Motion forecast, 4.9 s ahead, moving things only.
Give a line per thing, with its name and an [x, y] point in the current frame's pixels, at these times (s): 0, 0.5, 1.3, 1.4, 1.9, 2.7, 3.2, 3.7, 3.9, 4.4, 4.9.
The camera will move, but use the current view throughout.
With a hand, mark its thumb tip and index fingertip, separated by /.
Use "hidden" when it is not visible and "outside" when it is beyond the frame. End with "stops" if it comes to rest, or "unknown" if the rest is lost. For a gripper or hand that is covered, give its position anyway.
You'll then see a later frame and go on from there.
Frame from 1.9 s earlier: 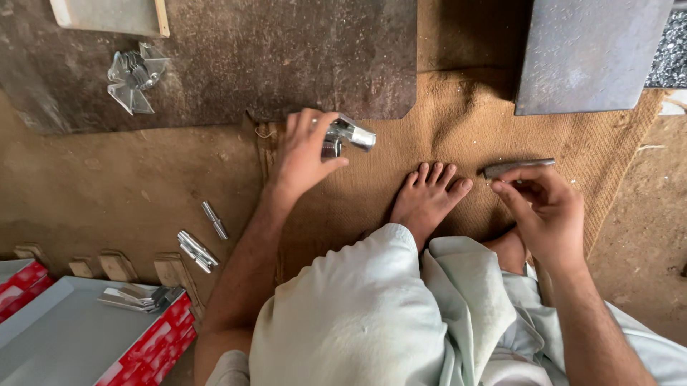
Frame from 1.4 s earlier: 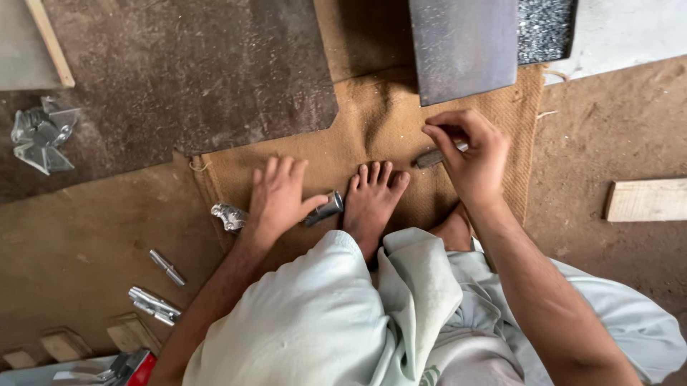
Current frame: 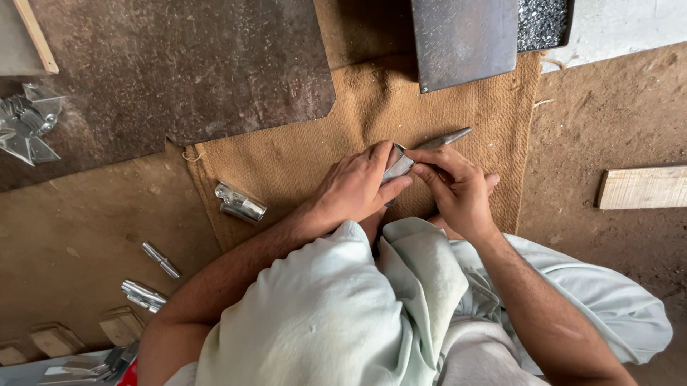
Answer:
wooden-handled hammer: [443, 148] [443, 148] [468, 149] [466, 123] [519, 190] [466, 131] [460, 127] [468, 176] [471, 167] [450, 148] [450, 148]
shiny metal bracket with tube socket: [395, 166] [405, 118] [417, 93] [417, 92] [419, 91] [415, 92] [409, 91] [418, 108] [420, 142] [361, 132] [361, 119]
left hand: [408, 182]/[391, 153] [419, 129]/[401, 111] [429, 96]/[409, 82] [428, 97]/[408, 80] [429, 97]/[409, 76] [428, 96]/[407, 79] [422, 101]/[401, 74] [420, 124]/[458, 59] [424, 145]/[453, 101] [353, 122]/[357, 123] [364, 110]/[356, 111]
right hand: [416, 170]/[411, 154] [456, 184]/[476, 163] [476, 188]/[489, 189] [474, 180]/[492, 188] [487, 189]/[498, 190] [457, 160]/[476, 162] [462, 157]/[482, 163] [482, 183]/[474, 189] [440, 188]/[445, 185] [423, 69]/[425, 56] [376, 130]/[379, 115]

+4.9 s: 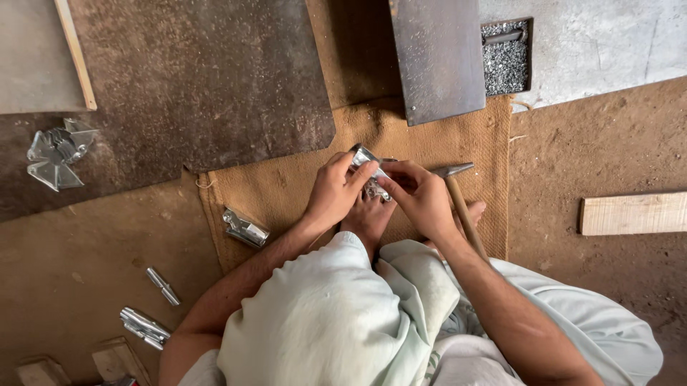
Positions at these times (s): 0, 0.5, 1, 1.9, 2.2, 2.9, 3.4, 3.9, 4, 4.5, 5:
wooden-handled hammer: [458, 200] [458, 200] [474, 193] [502, 179] [495, 132] [523, 160] [493, 187] [503, 174] [502, 193] [555, 193] [462, 228]
shiny metal bracket with tube socket: [369, 173] [366, 130] [380, 179] [421, 86] [420, 86] [392, 95] [404, 125] [404, 124] [403, 125] [410, 125] [366, 120]
left hand: [374, 165]/[365, 165] [371, 160]/[361, 145] [395, 192]/[393, 170] [439, 98]/[432, 78] [439, 99]/[432, 77] [413, 110]/[412, 98] [416, 139]/[418, 131] [412, 138]/[418, 127] [410, 139]/[418, 125] [412, 130]/[411, 115] [394, 150]/[384, 147]
right hand: [385, 183]/[387, 170] [381, 158]/[379, 143] [411, 188]/[412, 170] [486, 243]/[507, 219] [481, 201]/[511, 158] [500, 224]/[519, 223] [489, 245]/[498, 260] [488, 219]/[495, 227] [486, 219]/[496, 225] [505, 225]/[512, 226] [473, 246]/[486, 238]

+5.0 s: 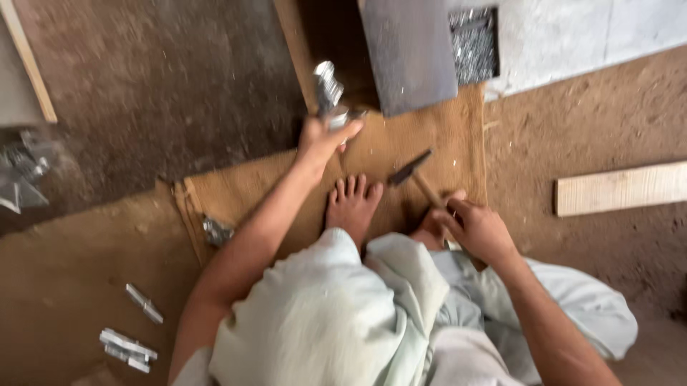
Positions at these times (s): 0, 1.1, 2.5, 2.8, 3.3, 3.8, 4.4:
wooden-handled hammer: [426, 190] [438, 172] stops
shiny metal bracket with tube socket: [331, 99] [392, 182] [405, 154] [387, 87] [380, 73] [392, 71] [392, 75]
left hand: [359, 125]/[351, 123] [389, 213]/[389, 216] [397, 176]/[396, 138] [388, 119]/[389, 66] [375, 97]/[375, 48] [384, 92]/[383, 45] [387, 98]/[396, 52]
right hand: [439, 206]/[451, 199] [400, 186]/[385, 164] [407, 156]/[401, 155] [456, 148]/[437, 158] [416, 138]/[415, 133] [423, 130]/[432, 116] [452, 180]/[469, 173]

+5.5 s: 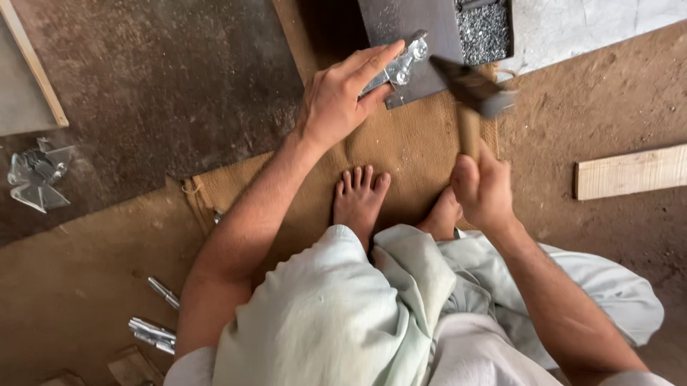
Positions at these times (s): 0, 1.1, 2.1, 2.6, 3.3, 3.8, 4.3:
wooden-handled hammer: [469, 120] [446, 175] [454, 156] [468, 152] [515, 124] [445, 168] [446, 180]
shiny metal bracket with tube socket: [397, 66] [399, 79] [394, 67] [395, 80] [394, 86] [397, 83] [313, 100]
left hand: [392, 90]/[400, 42] [387, 105]/[402, 56] [378, 90]/[378, 45] [388, 102]/[396, 55] [393, 105]/[397, 58] [386, 99]/[393, 56] [298, 81]/[293, 64]
right hand: [459, 148]/[457, 166] [455, 185]/[459, 182] [439, 133]/[462, 105] [467, 170]/[468, 172] [491, 141]/[508, 151] [440, 168]/[447, 169] [480, 172]/[481, 166]

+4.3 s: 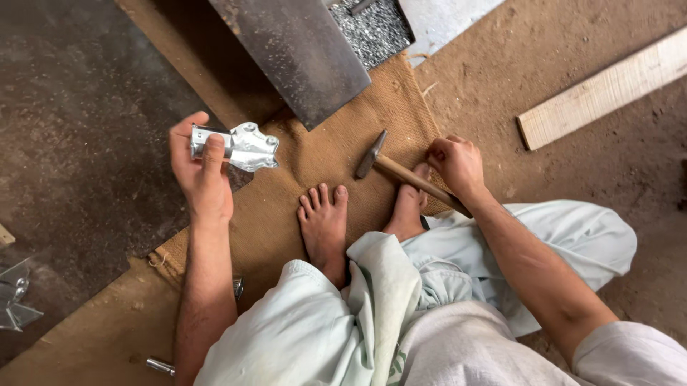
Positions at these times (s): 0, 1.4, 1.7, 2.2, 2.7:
wooden-handled hammer: [403, 174] [380, 130] [382, 128] [390, 107] [401, 183]
shiny metal bracket with tube socket: [236, 147] [287, 78] [292, 82] [286, 79] [285, 92]
left hand: [212, 135]/[206, 119] [276, 50]/[273, 55] [278, 56]/[274, 61] [280, 60]/[278, 66] [273, 69]/[276, 78]
right hand: [430, 156]/[429, 150] [393, 168]/[409, 175] [388, 154]/[400, 159] [399, 168]/[414, 167] [413, 195]/[427, 191]

